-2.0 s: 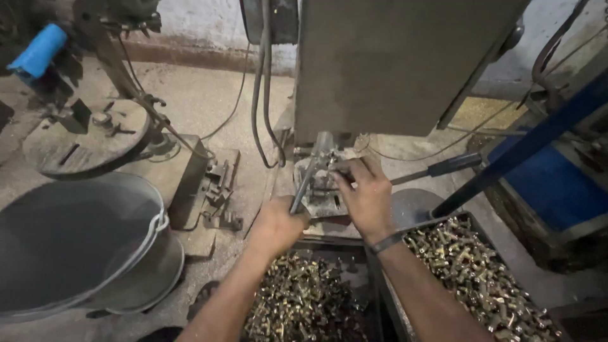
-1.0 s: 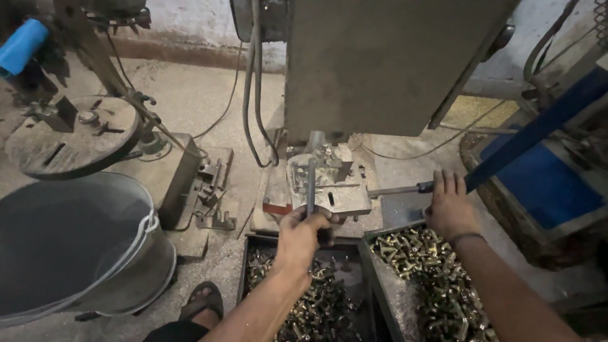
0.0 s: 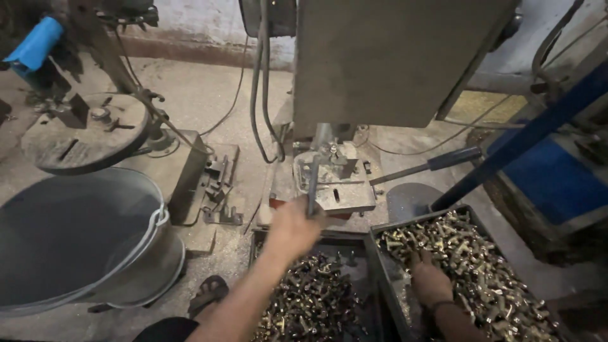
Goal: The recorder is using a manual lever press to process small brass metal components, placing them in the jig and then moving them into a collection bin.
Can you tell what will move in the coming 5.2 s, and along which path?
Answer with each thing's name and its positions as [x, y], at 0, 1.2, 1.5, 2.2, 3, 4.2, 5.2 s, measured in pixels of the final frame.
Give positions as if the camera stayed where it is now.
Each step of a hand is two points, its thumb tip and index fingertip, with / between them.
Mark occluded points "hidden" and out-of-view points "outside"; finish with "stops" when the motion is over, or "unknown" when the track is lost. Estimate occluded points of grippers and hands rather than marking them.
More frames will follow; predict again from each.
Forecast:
steel clamp lever rod: [312, 198] [302, 193] [300, 193] [317, 198] [319, 198] [291, 192] [319, 200]
press lever with black grip: [429, 165] [429, 165] [429, 165] [426, 178] [430, 171] [430, 171] [427, 191]
left hand: [318, 216]/[313, 219] [316, 207]/[307, 212] [312, 201]/[298, 203] [332, 201]/[331, 209] [333, 205]/[339, 213] [301, 199]/[293, 198] [334, 204]/[336, 213]
right hand: [415, 277]/[415, 252] [347, 173]/[355, 166] [332, 193]/[335, 173] [432, 207]/[440, 161] [424, 239]/[429, 226] [329, 171]/[332, 163] [423, 222]/[452, 177]

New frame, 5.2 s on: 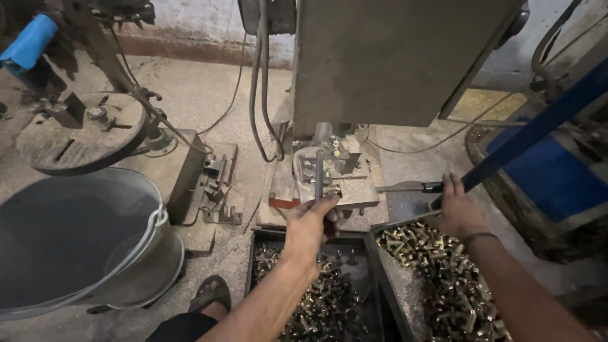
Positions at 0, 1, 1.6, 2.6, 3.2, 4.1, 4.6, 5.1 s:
steel clamp lever rod: [319, 198] [288, 190] [285, 190] [321, 198] [317, 196] [312, 195] [277, 193] [277, 193]
press lever with black grip: [427, 187] [435, 159] [435, 159] [435, 159] [426, 185] [430, 160] stops
small brass fitting: hidden hidden [400, 258] [337, 150] [337, 150] [337, 150] hidden hidden
small brass fitting: hidden hidden hidden hidden hidden hidden [388, 243] [384, 266]
left hand: [334, 201]/[336, 210] [300, 203]/[288, 203] [299, 200]/[284, 188] [340, 205]/[344, 209] [332, 198]/[335, 209] [326, 214]/[315, 224] [315, 192]/[308, 166] [354, 225]/[354, 218]
right hand: [423, 218]/[451, 173] [416, 278]/[408, 255] [409, 280]/[406, 264] [399, 152]/[409, 138] [420, 212]/[449, 171] [403, 279]/[400, 272] [392, 248]/[394, 235] [384, 272]/[388, 263]

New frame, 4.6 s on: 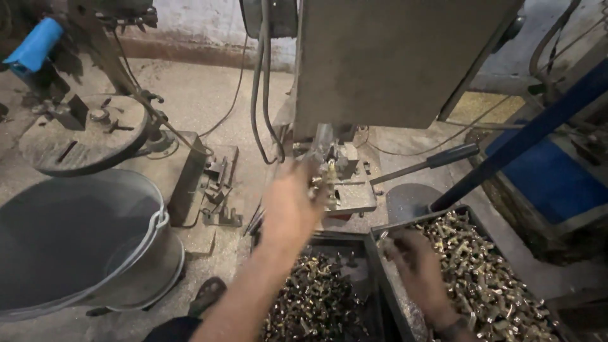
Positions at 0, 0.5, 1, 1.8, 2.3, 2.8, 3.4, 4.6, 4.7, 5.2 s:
steel clamp lever rod: [275, 193] [275, 193] [283, 189] [298, 189] [318, 196] stops
press lever with black grip: [428, 162] [428, 162] [428, 162] [428, 162] [428, 176] [426, 190] [428, 160] [426, 162] [428, 177] [426, 189]
small brass fitting: [387, 242] [382, 265] [350, 208] [335, 154] [336, 150] [336, 150] [336, 150] hidden hidden hidden
left hand: [314, 190]/[308, 165] [353, 223]/[353, 217] [296, 204]/[280, 192] [309, 202]/[295, 208] [333, 195]/[336, 213] [334, 194]/[334, 210] [329, 204]/[325, 217] [331, 199]/[331, 218] stops
right hand: [391, 247]/[392, 234] [382, 272]/[386, 263] [356, 219]/[360, 209] [332, 187]/[333, 168] [453, 203]/[454, 155] [438, 217]/[439, 183] [417, 283]/[413, 280] [455, 165]/[447, 124] [449, 194]/[445, 154] [435, 217]/[434, 179]

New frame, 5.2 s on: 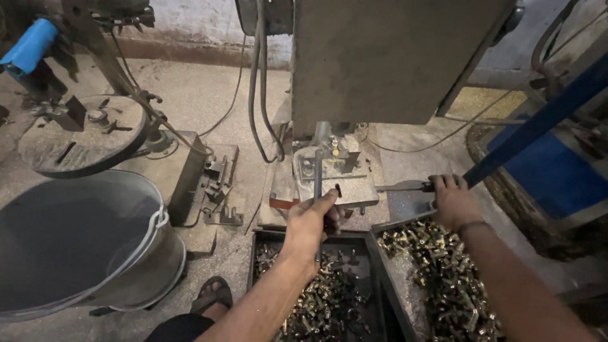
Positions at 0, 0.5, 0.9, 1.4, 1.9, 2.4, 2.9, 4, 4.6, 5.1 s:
steel clamp lever rod: [318, 197] [322, 197] [287, 189] [290, 190] [292, 191] [319, 202] [319, 198] [305, 193] [286, 188] [284, 188]
press lever with black grip: [427, 186] [432, 164] [432, 164] [432, 164] [432, 164] [432, 164] [428, 180] [430, 159] stops
small brass fitting: hidden hidden hidden hidden [361, 190] [335, 152] [335, 152] [335, 152] hidden hidden
left hand: [334, 196]/[334, 215] [337, 205]/[340, 217] [294, 201]/[287, 199] [297, 197]/[291, 196] [299, 200]/[290, 197] [340, 220]/[332, 230] [334, 196]/[334, 210] [315, 207]/[304, 211] [296, 197]/[282, 197] [296, 198]/[286, 200]
right hand: [437, 214]/[436, 177] [428, 268]/[433, 248] [426, 285]/[424, 273] [401, 283]/[394, 277] [370, 198]/[367, 191] [348, 168]/[345, 158] [441, 201]/[453, 162] [405, 272]/[401, 263] [416, 278]/[409, 269] [414, 274]/[406, 265]

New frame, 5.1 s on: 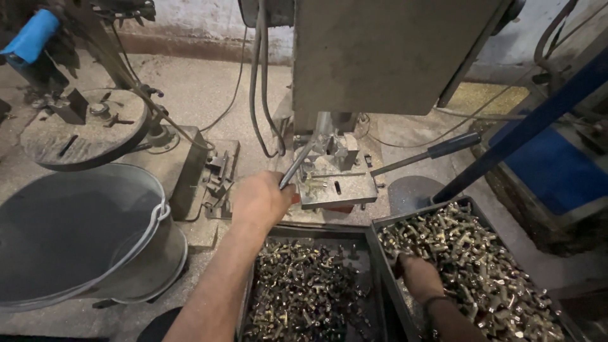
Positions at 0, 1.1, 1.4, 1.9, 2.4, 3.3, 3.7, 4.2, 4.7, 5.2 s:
steel clamp lever rod: [284, 181] [322, 192] [320, 191] [321, 190] [299, 186] [293, 186] [317, 192] [319, 193] [318, 192] [284, 183]
press lever with black grip: [428, 153] [429, 166] [429, 174] [426, 157] [426, 157] [426, 157] [426, 157] [426, 181] [428, 158] [428, 158]
small brass fitting: [399, 257] [337, 146] [337, 146] [337, 146] [337, 146] hidden hidden hidden hidden hidden
left hand: [296, 191]/[286, 194] [336, 192]/[338, 209] [334, 190]/[335, 204] [334, 193]/[340, 206] [308, 197]/[296, 201] [309, 199]/[288, 203] [336, 196]/[336, 207] [337, 195]/[339, 205] [332, 199]/[336, 210] [300, 191]/[276, 200]
right hand: [413, 269]/[405, 260] [462, 185]/[453, 148] [438, 209]/[446, 164] [410, 266]/[402, 241] [398, 271]/[395, 263] [329, 157]/[329, 152] [454, 156]/[453, 114] [443, 214]/[450, 168] [397, 258]/[394, 242] [409, 254]/[409, 251]

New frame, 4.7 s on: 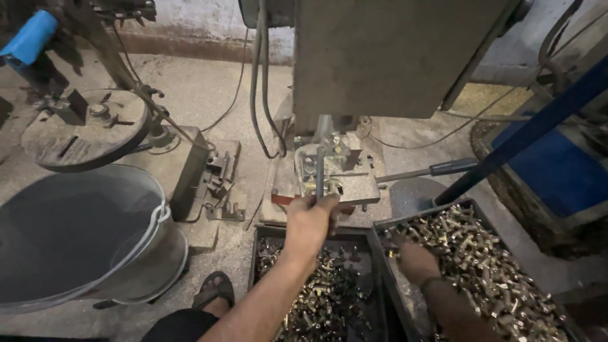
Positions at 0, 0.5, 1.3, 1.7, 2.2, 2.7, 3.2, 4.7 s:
steel clamp lever rod: [320, 193] [286, 184] [286, 184] [287, 184] [317, 193] [321, 192] [320, 192] [298, 184]
press lever with black grip: [431, 170] [431, 170] [431, 170] [431, 170] [431, 170] [433, 174] [429, 183] [433, 158]
small brass fitting: hidden hidden hidden [413, 221] [335, 151] [337, 147] [337, 147] hidden
left hand: [334, 200]/[338, 211] [301, 192]/[278, 201] [298, 192]/[285, 199] [299, 191]/[284, 195] [330, 221]/[313, 224] [335, 196]/[335, 214] [335, 196]/[336, 211] [301, 198]/[293, 189]
right hand: [400, 259]/[397, 244] [412, 255]/[412, 253] [408, 270]/[399, 256] [415, 228]/[422, 224] [332, 159]/[343, 154] [421, 195]/[453, 150] [436, 204]/[447, 177] [426, 265]/[426, 252]

